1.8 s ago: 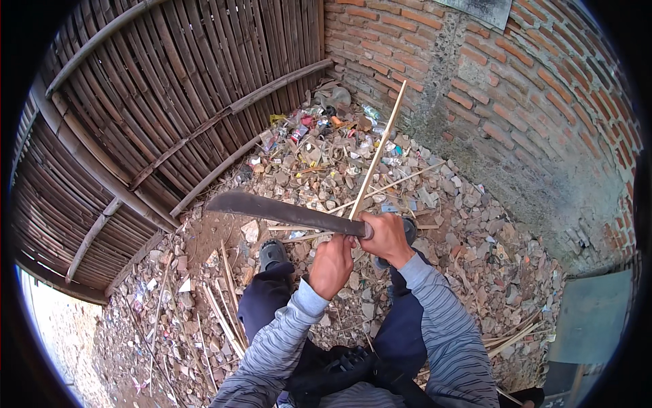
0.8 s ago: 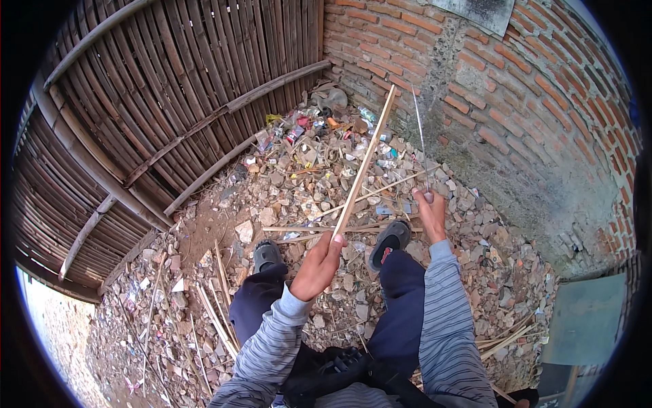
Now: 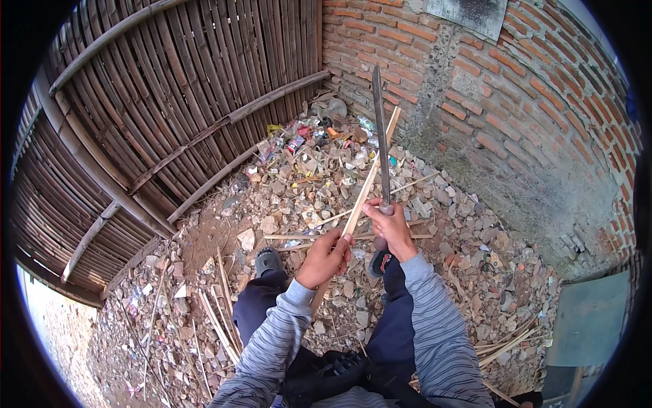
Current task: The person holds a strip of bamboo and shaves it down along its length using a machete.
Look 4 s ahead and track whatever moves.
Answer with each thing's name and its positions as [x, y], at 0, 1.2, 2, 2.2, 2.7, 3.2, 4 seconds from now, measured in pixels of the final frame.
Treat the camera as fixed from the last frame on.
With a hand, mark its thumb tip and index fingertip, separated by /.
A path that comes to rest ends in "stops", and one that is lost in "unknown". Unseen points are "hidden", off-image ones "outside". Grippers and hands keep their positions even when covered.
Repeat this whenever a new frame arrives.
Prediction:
machete: [383, 150] [293, 218] [347, 170] [348, 163] [376, 154] [340, 166] [308, 194]
long bamboo strip: [354, 216] [343, 215] [343, 225] [342, 224] [342, 224] [342, 227] [336, 228]
left hand: [349, 236]/[352, 246] [339, 248]/[330, 235] [342, 254]/[330, 255] [346, 246]/[333, 248] [343, 240]/[340, 250] [342, 239]/[346, 251] [338, 237]/[344, 247]
right hand: [366, 205]/[366, 208] [358, 235]/[357, 233] [388, 211]/[389, 205] [376, 210]/[385, 214] [381, 202]/[375, 216] [368, 206]/[380, 212] [351, 227]/[368, 217]

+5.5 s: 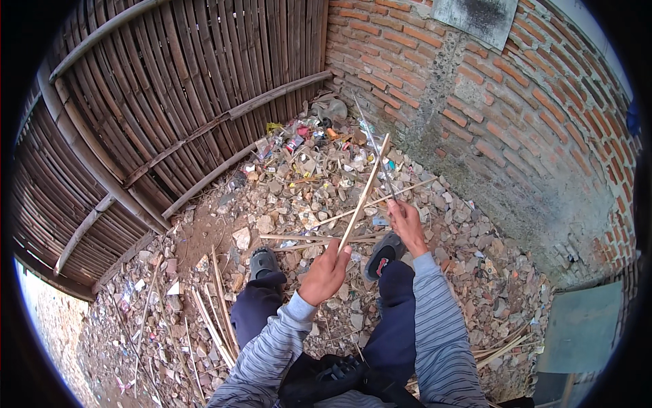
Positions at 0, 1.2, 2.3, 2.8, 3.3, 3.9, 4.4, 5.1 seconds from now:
machete: [377, 153] [299, 214] [301, 207] [415, 152] [294, 216] [287, 226] [283, 219] [362, 153]
long bamboo strip: [343, 243] [341, 236] [337, 238] [333, 234] [341, 239] [339, 242] [332, 241] [346, 244]
left hand: [345, 249]/[340, 249] [342, 241]/[341, 251] [342, 245]/[332, 243] [338, 239]/[330, 246] [343, 242]/[341, 255] [350, 261]/[340, 259] [338, 254]/[333, 254] [347, 243]/[346, 262]
right hand: [390, 202]/[386, 209] [355, 237]/[360, 231] [363, 231]/[363, 224] [414, 206]/[416, 211] [356, 238]/[358, 234] [351, 244]/[353, 242] [345, 244]/[346, 244] [377, 219]/[383, 222]

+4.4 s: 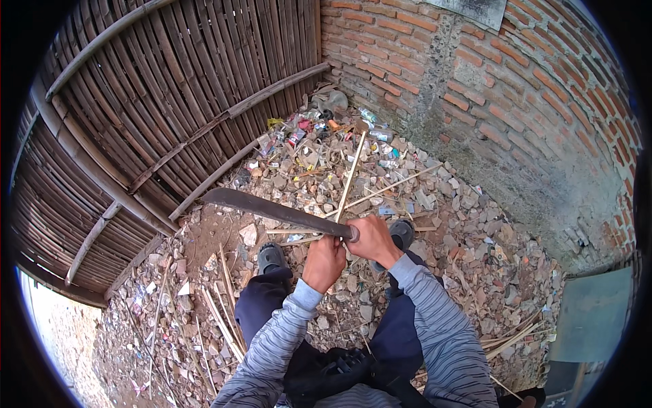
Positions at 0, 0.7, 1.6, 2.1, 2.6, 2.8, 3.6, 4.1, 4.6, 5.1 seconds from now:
machete: [283, 213] [360, 141] [299, 205] [303, 195] [327, 167] [318, 183] [342, 164] [319, 191] [324, 180] [329, 175]
long bamboo strip: [333, 233] [346, 235] [341, 232] [340, 229] [340, 232] [341, 234] [336, 235] [337, 241] [341, 238] [344, 240]
left hand: [340, 245]/[334, 246] [348, 234]/[348, 253] [342, 235]/[340, 244] [340, 232]/[340, 244] [340, 235]/[342, 248] [341, 236]/[342, 249] [336, 237]/[338, 251] [340, 240]/[341, 255] [343, 239]/[342, 254] [347, 240]/[346, 255]
right hand: [347, 235]/[348, 235] [378, 208]/[385, 211] [361, 223]/[360, 219] [362, 220]/[362, 216] [374, 209]/[372, 203] [369, 216]/[368, 211] [382, 206]/[383, 200] [373, 215]/[371, 210] [375, 212]/[373, 206] [377, 208]/[374, 201]

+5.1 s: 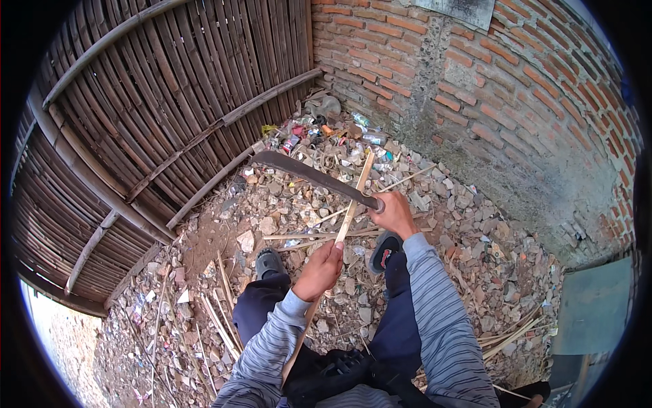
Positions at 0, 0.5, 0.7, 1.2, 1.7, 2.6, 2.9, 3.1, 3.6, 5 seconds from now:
machete: [322, 180] [335, 165] [340, 166] [355, 158] [360, 153] [298, 208] [289, 225] [316, 181] [303, 207] [290, 224]
left hand: [342, 243]/[340, 257] [340, 250]/[340, 265] [345, 249]/[343, 264] [343, 251]/[342, 266] [345, 253]/[343, 267] [336, 242]/[342, 254] [332, 246]/[336, 253] [329, 249]/[333, 250] [329, 237]/[346, 248] [347, 263]/[339, 248]
right hand: [370, 210]/[367, 204] [377, 201]/[376, 197] [381, 204]/[380, 197] [388, 201]/[391, 197] [389, 198]/[391, 196] [347, 233]/[362, 222] [339, 244]/[359, 234] [354, 217]/[368, 216] [352, 230]/[364, 222] [339, 248]/[349, 235]

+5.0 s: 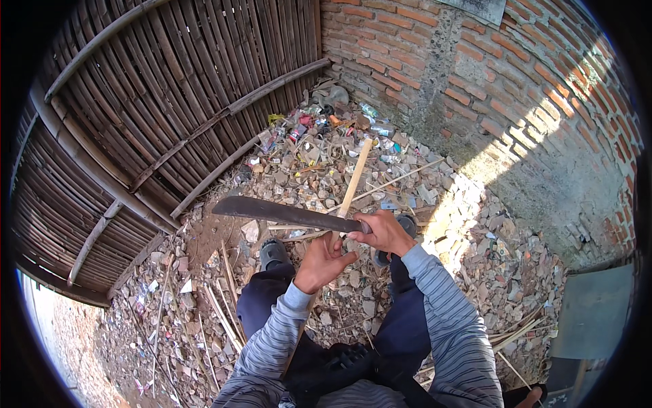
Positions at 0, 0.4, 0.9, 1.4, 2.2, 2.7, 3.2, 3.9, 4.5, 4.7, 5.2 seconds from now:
machete: [295, 215] [288, 223] [307, 196] [293, 209] [291, 209] [344, 145] [300, 203] [290, 214] [288, 218] [284, 223] [284, 236]
left hand: [353, 256]/[345, 240] [351, 257]/[345, 242] [360, 259]/[343, 257] [352, 248]/[350, 245] [351, 259]/[326, 253] [353, 263]/[328, 260] [341, 237]/[336, 254] [338, 241]/[338, 248] [344, 259]/[347, 247] [346, 260]/[348, 248] [347, 270]/[342, 265]
right hand: [346, 241]/[356, 227] [343, 243]/[355, 229] [360, 222]/[365, 213] [347, 236]/[363, 226] [345, 235]/[356, 218] [374, 189]/[384, 190] [351, 232]/[364, 220] [344, 238]/[358, 224] [340, 241]/[354, 227] [339, 245]/[354, 231] [340, 252]/[354, 237]

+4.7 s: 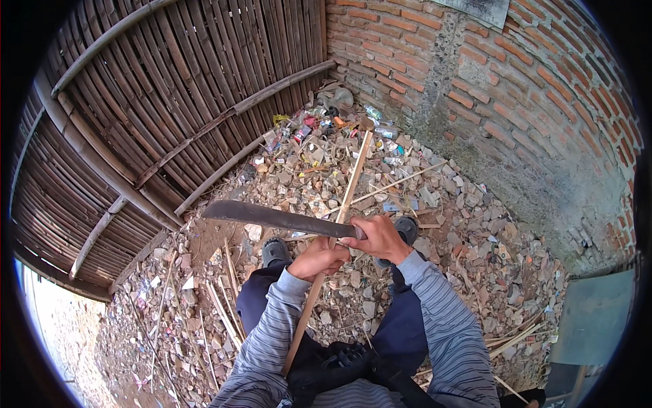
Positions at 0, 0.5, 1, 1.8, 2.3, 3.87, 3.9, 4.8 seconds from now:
machete: [287, 220] [287, 233] [295, 211] [336, 155] [305, 202] [310, 194] [310, 194] [359, 147]
long bamboo strip: [333, 239] [333, 245] [331, 241] [339, 236] [339, 236] [337, 235] [337, 235] [348, 232]
left hand: [347, 257]/[349, 246] [348, 268]/[343, 262] [347, 257]/[346, 254] [346, 238]/[344, 228] [343, 234]/[352, 238] [359, 256]/[332, 247] [359, 255]/[332, 246] [361, 233]/[350, 251]
right hand: [341, 243]/[356, 229] [341, 250]/[355, 235] [343, 237]/[358, 224] [364, 203]/[370, 204] [359, 231]/[361, 221] [365, 223]/[364, 219] [365, 221]/[364, 217] [383, 204]/[388, 206]

